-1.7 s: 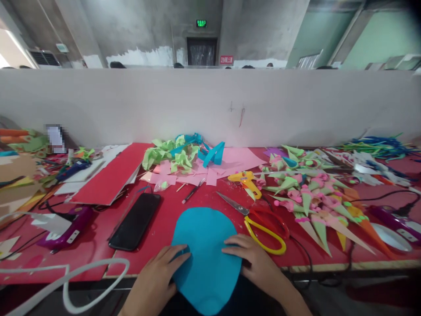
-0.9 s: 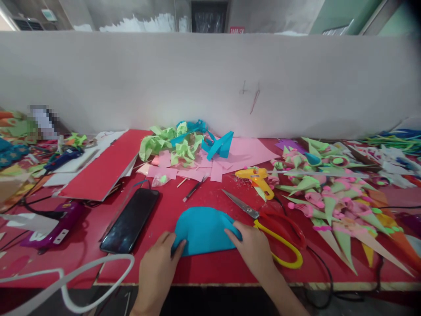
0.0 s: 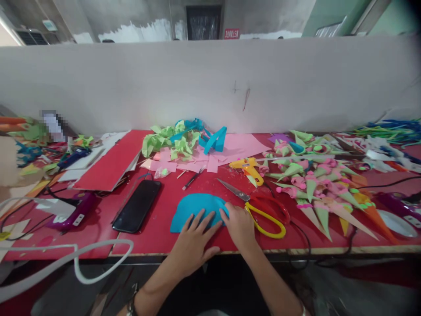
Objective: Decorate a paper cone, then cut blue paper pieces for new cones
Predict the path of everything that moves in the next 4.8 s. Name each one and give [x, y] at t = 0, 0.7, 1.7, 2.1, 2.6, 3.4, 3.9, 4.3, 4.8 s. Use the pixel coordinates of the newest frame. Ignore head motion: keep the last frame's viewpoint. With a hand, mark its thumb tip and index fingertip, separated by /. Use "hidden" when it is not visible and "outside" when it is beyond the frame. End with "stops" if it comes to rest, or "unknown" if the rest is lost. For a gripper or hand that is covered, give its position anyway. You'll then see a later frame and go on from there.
blue paper piece: [197, 211] [198, 213] [204, 213] [199, 213] [201, 213] [194, 229] [199, 220] [204, 209] [200, 222]
left hand: [217, 248]/[222, 223] [172, 257]/[180, 233] [162, 255]/[174, 235] [176, 240]/[178, 227] [195, 228]/[189, 215] [173, 225]/[162, 191] [180, 184]/[181, 169] [187, 169]/[180, 186] [188, 169]/[175, 187]
right hand: [223, 208]/[226, 211] [220, 208]/[216, 201] [247, 226]/[242, 224] [219, 218]/[219, 195] [218, 222]/[218, 197] [220, 219]/[223, 184] [214, 190]/[211, 193] [223, 180]/[221, 186] [224, 180]/[221, 187]

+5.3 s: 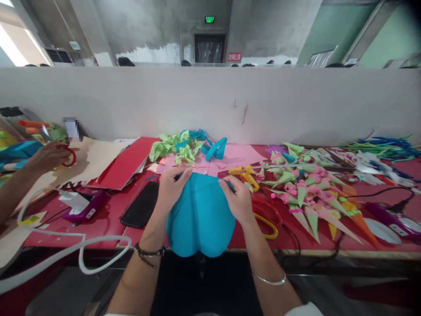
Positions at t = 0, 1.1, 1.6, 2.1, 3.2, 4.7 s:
blue paper piece: [201, 215] [203, 199] [203, 210] [214, 199] [203, 194] [212, 196]
left hand: [190, 170]/[184, 182] [179, 179]/[179, 187] [179, 184]/[181, 188] [167, 184]/[169, 191] [166, 197]/[169, 200] [180, 213]/[180, 204]
right hand: [221, 181]/[220, 189] [231, 182]/[238, 195] [231, 184]/[239, 197] [241, 183]/[246, 197] [222, 201]/[219, 191] [227, 199]/[222, 196]

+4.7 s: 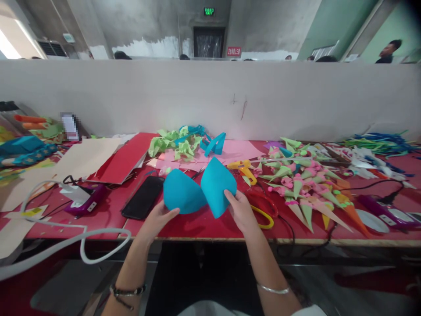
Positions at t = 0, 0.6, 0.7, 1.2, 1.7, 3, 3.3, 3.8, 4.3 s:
blue paper piece: [210, 189] [211, 193] [212, 192] [229, 192] [223, 188] [201, 201] [203, 207] [206, 208] [209, 209]
left hand: [179, 205]/[179, 197] [160, 194]/[160, 205] [157, 194]/[154, 207] [144, 191]/[141, 190] [204, 210]/[205, 203] [192, 199]/[198, 210] [197, 203]/[194, 215] [203, 205]/[206, 207] [206, 207]/[212, 201]
right hand: [224, 191]/[220, 189] [234, 185]/[231, 185] [237, 185]/[234, 184] [249, 188]/[244, 185] [236, 197]/[237, 188] [220, 216]/[201, 205] [217, 217]/[213, 189] [209, 200]/[206, 197] [209, 199]/[209, 200]

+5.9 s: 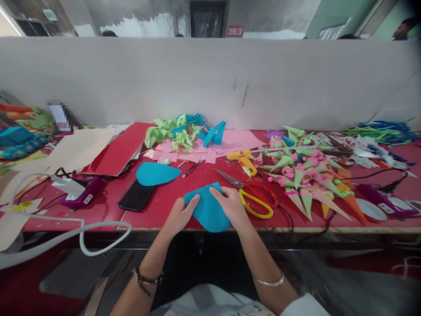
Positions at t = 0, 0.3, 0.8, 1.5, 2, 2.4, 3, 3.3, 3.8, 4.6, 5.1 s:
blue paper piece: [209, 207] [209, 212] [205, 207] [187, 209] [202, 218] [209, 209] [199, 213] [196, 208] [195, 206] [201, 198] [205, 205]
left hand: [199, 196]/[202, 206] [199, 198]/[199, 199] [194, 194]/[192, 202] [180, 192]/[177, 202] [195, 197]/[194, 203] [179, 189]/[182, 190] [194, 196]/[192, 205] [190, 193]/[183, 207] [187, 184]/[197, 192] [180, 191]/[185, 181] [190, 203]/[198, 192]
right hand: [211, 189]/[215, 200] [206, 192]/[212, 204] [207, 189]/[204, 195] [229, 190]/[227, 196] [200, 199]/[203, 202] [210, 192]/[211, 196] [211, 194]/[209, 198] [222, 190]/[216, 190] [196, 223]/[190, 198] [218, 184]/[217, 186] [219, 193]/[221, 182]

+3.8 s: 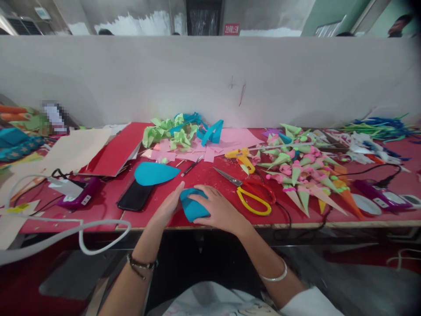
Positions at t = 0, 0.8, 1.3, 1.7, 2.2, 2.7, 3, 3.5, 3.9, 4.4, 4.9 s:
blue paper piece: [193, 205] [200, 196] [204, 203] [204, 204] [218, 209] [222, 202] [217, 201] [208, 200] [210, 201] [205, 203] [210, 192]
blue paper quarter circle: hidden hidden hidden hidden [189, 209] [183, 204] [176, 207] [168, 203] [165, 197] stops
left hand: [185, 182]/[195, 191] [179, 190]/[183, 180] [189, 202]/[196, 191] [190, 202]/[196, 191] [190, 202]/[195, 191] [195, 218]/[199, 198] [181, 229]/[190, 205] [174, 215]/[177, 197] [199, 207]/[210, 195] [192, 198]/[196, 195] [195, 193]/[191, 198]
right hand: [195, 222]/[188, 197] [216, 182]/[215, 184] [217, 191]/[219, 180] [218, 196]/[219, 184] [232, 202]/[230, 192] [234, 193]/[228, 188] [228, 191]/[221, 185] [216, 188]/[207, 184] [219, 190]/[208, 181] [223, 189]/[214, 184] [224, 190]/[222, 184]

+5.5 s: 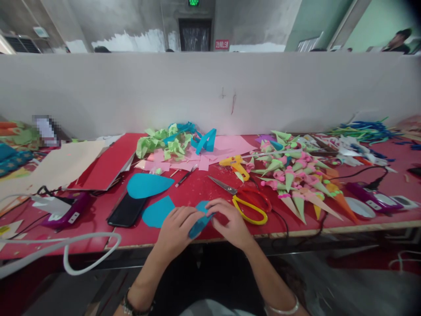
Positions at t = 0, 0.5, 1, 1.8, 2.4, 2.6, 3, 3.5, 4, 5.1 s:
blue paper piece: [201, 219] [199, 213] [200, 204] [206, 216] [207, 211] [199, 203] [204, 210] stops
left hand: [197, 223]/[203, 215] [175, 215]/[190, 202] [191, 220]/[196, 217] [197, 230]/[198, 215] [192, 219]/[202, 210] [193, 215]/[201, 206] [200, 228]/[207, 222] [201, 219]/[202, 221] [200, 219]/[200, 221] [199, 215]/[194, 219]
right hand: [213, 217]/[207, 217] [218, 202]/[213, 196] [204, 220]/[196, 214] [221, 226]/[216, 227] [220, 201]/[212, 197] [212, 217]/[207, 205] [220, 220]/[215, 222] [220, 219]/[219, 223] [225, 217]/[220, 217] [225, 215]/[221, 217]

